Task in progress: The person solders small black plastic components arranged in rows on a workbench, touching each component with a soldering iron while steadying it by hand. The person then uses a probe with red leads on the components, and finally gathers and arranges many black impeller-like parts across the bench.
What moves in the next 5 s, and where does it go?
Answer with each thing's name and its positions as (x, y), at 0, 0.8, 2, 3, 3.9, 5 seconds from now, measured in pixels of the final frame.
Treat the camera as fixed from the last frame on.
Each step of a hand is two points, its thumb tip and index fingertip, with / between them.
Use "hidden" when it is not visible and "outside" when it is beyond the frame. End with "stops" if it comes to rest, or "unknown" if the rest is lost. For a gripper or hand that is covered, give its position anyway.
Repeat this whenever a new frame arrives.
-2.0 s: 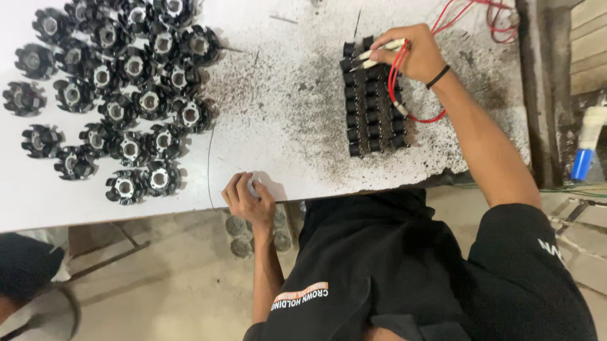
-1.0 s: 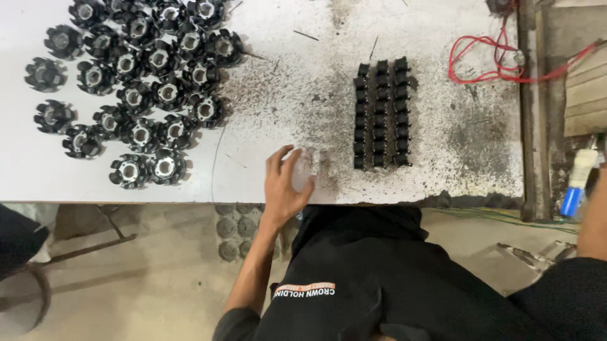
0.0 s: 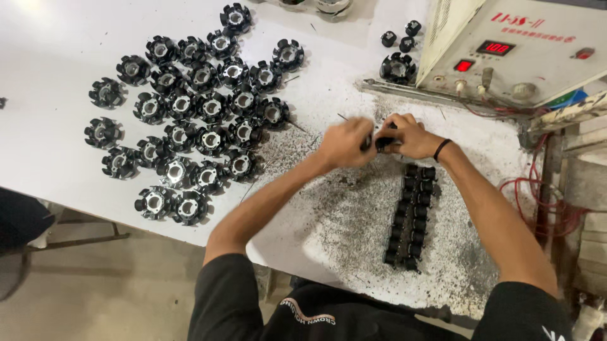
first bunch of small black components: (366, 142) outside (371, 23) stops
second bunch of small black components: (384, 142) (377, 153) (383, 113) (321, 23) stops
third bunch of small black components: (409, 185) (409, 185) (409, 185) (409, 185) (403, 197) hidden
left hand: (374, 141)/(372, 125) (345, 19)/outside (342, 45)/(343, 13) (343, 131)/(336, 113) (337, 131)/(331, 113) (344, 130)/(337, 113)
right hand: (379, 155)/(372, 143) (377, 168)/(372, 155) (372, 123)/(364, 112) (356, 115)/(354, 106) (413, 209)/(396, 204) unknown

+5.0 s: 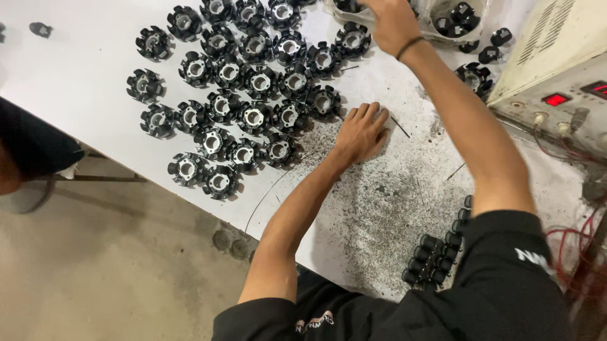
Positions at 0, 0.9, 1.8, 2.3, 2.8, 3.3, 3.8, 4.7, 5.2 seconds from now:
fourth bunch of small black components: (419, 260) (417, 185) hidden hidden hidden hidden hidden hidden hidden
fifth bunch of small black components: (462, 218) (462, 218) (462, 218) (462, 218) (457, 228) (439, 12) hidden hidden hidden
sixth bunch of small black components: (442, 265) (442, 265) (442, 265) (442, 265) (442, 265) (442, 265) (442, 265) (444, 244) outside

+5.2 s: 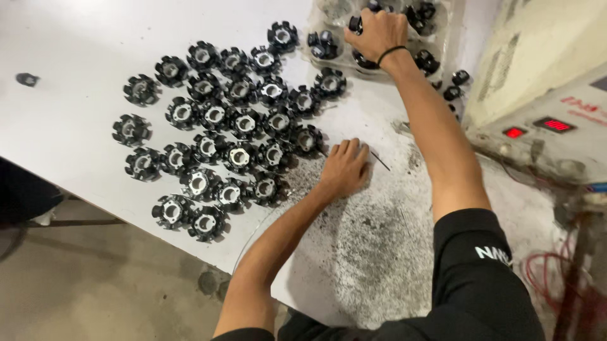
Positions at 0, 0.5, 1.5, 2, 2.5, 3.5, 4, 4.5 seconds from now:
black impeller-like part: (283, 36) (283, 36) (283, 36) hidden hidden (285, 37) (327, 94) (342, 111)
black impeller-like part: (206, 223) (206, 223) (206, 223) (223, 219) (259, 212) hidden hidden hidden
black impeller-like part: (198, 183) (198, 183) (198, 183) (202, 181) (247, 171) hidden hidden hidden
black impeller-like part: (230, 194) (230, 194) (230, 194) (230, 194) (279, 189) hidden hidden hidden
black impeller-like part: (265, 188) (265, 188) (265, 188) (265, 188) (312, 204) (349, 247) stops
black impeller-like part: (239, 157) (239, 157) (239, 157) (239, 157) (276, 146) hidden hidden hidden
black impeller-like part: (273, 154) (273, 154) (273, 154) (273, 154) (308, 159) hidden hidden hidden
black impeller-like part: (306, 140) (306, 140) (306, 140) (306, 140) (335, 169) (391, 225) stops
black impeller-like part: (279, 122) (279, 122) (279, 122) (279, 122) (310, 130) (409, 194) stops
black impeller-like part: (303, 101) (303, 101) (303, 101) (303, 101) (337, 112) (448, 192) stops
black impeller-like part: (330, 82) (330, 82) (330, 82) (330, 82) (330, 82) (330, 82) (360, 104) (385, 115)
left hand: (367, 166)/(364, 149) (372, 165)/(366, 148) (201, 185)/(160, 166) (243, 178)/(214, 156) (279, 181)/(260, 161) (319, 51)/(298, 19) (345, 116)/(339, 85) (241, 68)/(210, 44)
right hand: (334, 21)/(363, 19) (375, 53)/(367, 49) (586, 277)/(594, 266) (309, 141)/(312, 106) (303, 155)/(307, 131) (391, 214)/(406, 197) (390, 208)/(406, 194) (393, 209)/(407, 195)

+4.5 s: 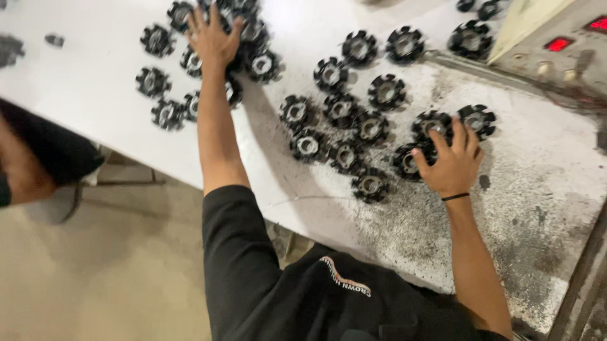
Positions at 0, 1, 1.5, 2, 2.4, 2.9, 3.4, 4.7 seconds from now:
black impeller-like part: (168, 115) (168, 115) (168, 115) (219, 119) (262, 131) (262, 131) (262, 131) hidden
black impeller-like part: (370, 185) (370, 185) (370, 185) (370, 185) (373, 186) (426, 201) (463, 208) (598, 131)
black impeller-like part: (229, 91) (229, 91) (229, 91) (252, 121) hidden hidden hidden hidden
black impeller-like part: (432, 127) (432, 127) (432, 127) (431, 125) (463, 173) (487, 174) (486, 178) (544, 164)
left hand: (250, 8)/outside (202, 13)/outside (194, 63)/(167, 54) (250, 70)/(218, 52) (367, 200)/(368, 174) (386, 198)/(403, 188) (434, 181)/(452, 168) (549, 144)/(571, 120)
right hand: (415, 151)/(431, 135) (431, 155)/(447, 142) (426, 153)/(442, 139) (414, 145)/(428, 128) (439, 184)/(456, 169) (468, 191)/(476, 176) (412, 219)/(430, 207) (498, 178)/(520, 170)

